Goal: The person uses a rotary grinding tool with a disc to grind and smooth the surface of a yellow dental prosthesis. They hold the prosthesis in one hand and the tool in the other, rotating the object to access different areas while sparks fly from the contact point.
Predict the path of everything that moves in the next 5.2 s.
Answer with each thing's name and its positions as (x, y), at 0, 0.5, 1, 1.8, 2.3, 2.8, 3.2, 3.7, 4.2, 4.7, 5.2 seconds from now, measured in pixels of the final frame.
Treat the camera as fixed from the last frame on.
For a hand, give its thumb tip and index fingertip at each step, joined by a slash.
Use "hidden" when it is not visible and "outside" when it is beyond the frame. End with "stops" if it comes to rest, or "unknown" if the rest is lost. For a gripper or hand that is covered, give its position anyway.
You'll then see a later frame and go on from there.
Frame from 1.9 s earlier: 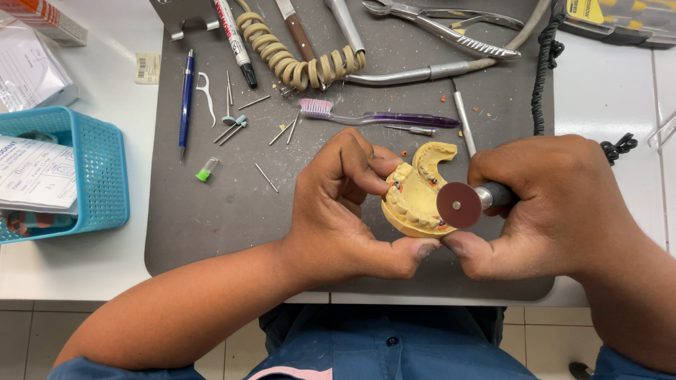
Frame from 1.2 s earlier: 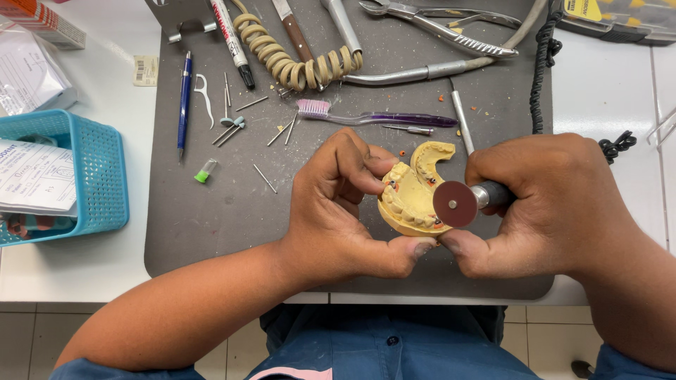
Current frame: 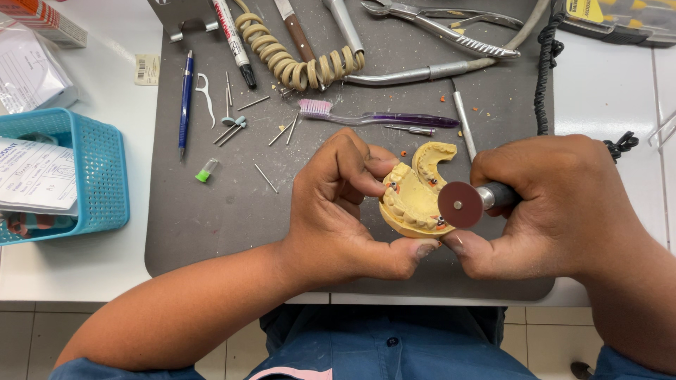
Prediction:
yellow dental cast with metal posts: (413, 204) (414, 202) (413, 204) (414, 180) (414, 184) (402, 169) (381, 162) (397, 184) (399, 181) (419, 169) (420, 182)
rotary grinder with red-brown disc: (490, 196) (491, 195) (489, 197) (497, 164) (492, 166) (512, 162) (507, 158) (491, 181) (498, 190) (512, 191) (526, 188)
left hand: (420, 247)/(369, 194) (418, 244)/(370, 193) (419, 246)/(368, 194) (411, 208)/(367, 170) (411, 217)/(366, 177) (358, 160)/(407, 126) (351, 140)/(414, 131) (375, 151)/(437, 164) (378, 149)/(430, 177) (383, 179)/(416, 136) (407, 214)/(409, 150)
right hand: (437, 240)/(490, 207) (442, 236)/(493, 201) (444, 238)/(488, 200) (443, 207)/(480, 178) (442, 213)/(479, 182) (448, 204)/(494, 171) (447, 194)/(476, 155) (452, 214)/(426, 164) (445, 205)/(429, 178) (464, 199)/(463, 167) (474, 210)/(463, 168)

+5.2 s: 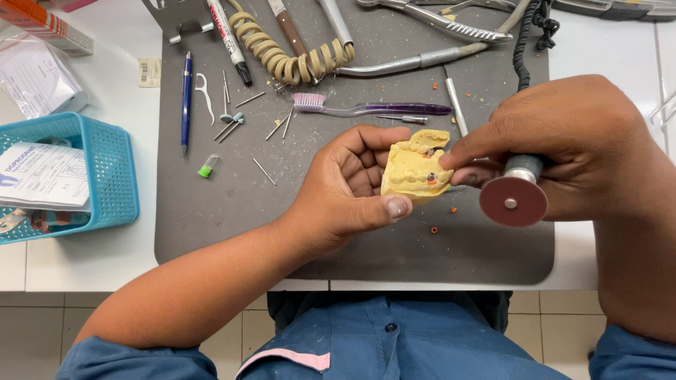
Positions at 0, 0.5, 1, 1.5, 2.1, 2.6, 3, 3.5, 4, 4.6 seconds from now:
yellow dental cast with metal posts: (416, 171) (419, 183) (410, 176) (409, 193) (408, 197) (406, 198) stops
rotary grinder with red-brown disc: (522, 172) (533, 183) (516, 152) (481, 170) (471, 178) (466, 179) (465, 179) stops
left hand: (403, 202)/(406, 139) (406, 211)/(407, 148) (399, 210)/(391, 145) (398, 224)/(393, 159) (402, 228)/(393, 163) (397, 227)/(391, 167) stops
right hand: (472, 196)/(458, 155) (467, 199)/(461, 167) (456, 219)/(496, 153) (430, 224)/(504, 175) (430, 230)/(495, 180) (422, 236)/(489, 186) (425, 240)/(493, 191) (426, 240)/(493, 192) (427, 242)/(494, 194) (424, 247)/(488, 196)

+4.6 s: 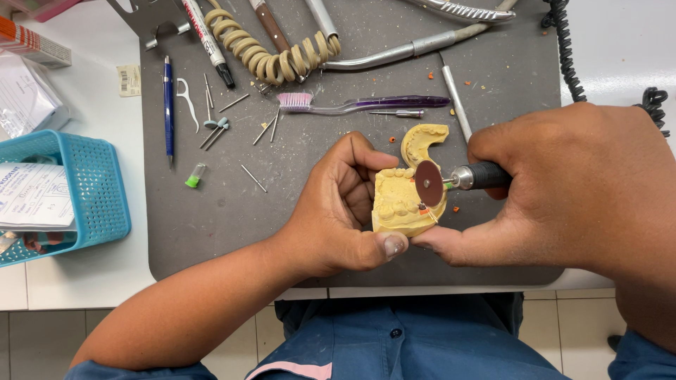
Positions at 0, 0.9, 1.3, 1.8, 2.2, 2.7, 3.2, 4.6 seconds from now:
rotary grinder with red-brown disc: (466, 177) (466, 176) (466, 174) (464, 177) (465, 180) (480, 191) (478, 192) (481, 185)

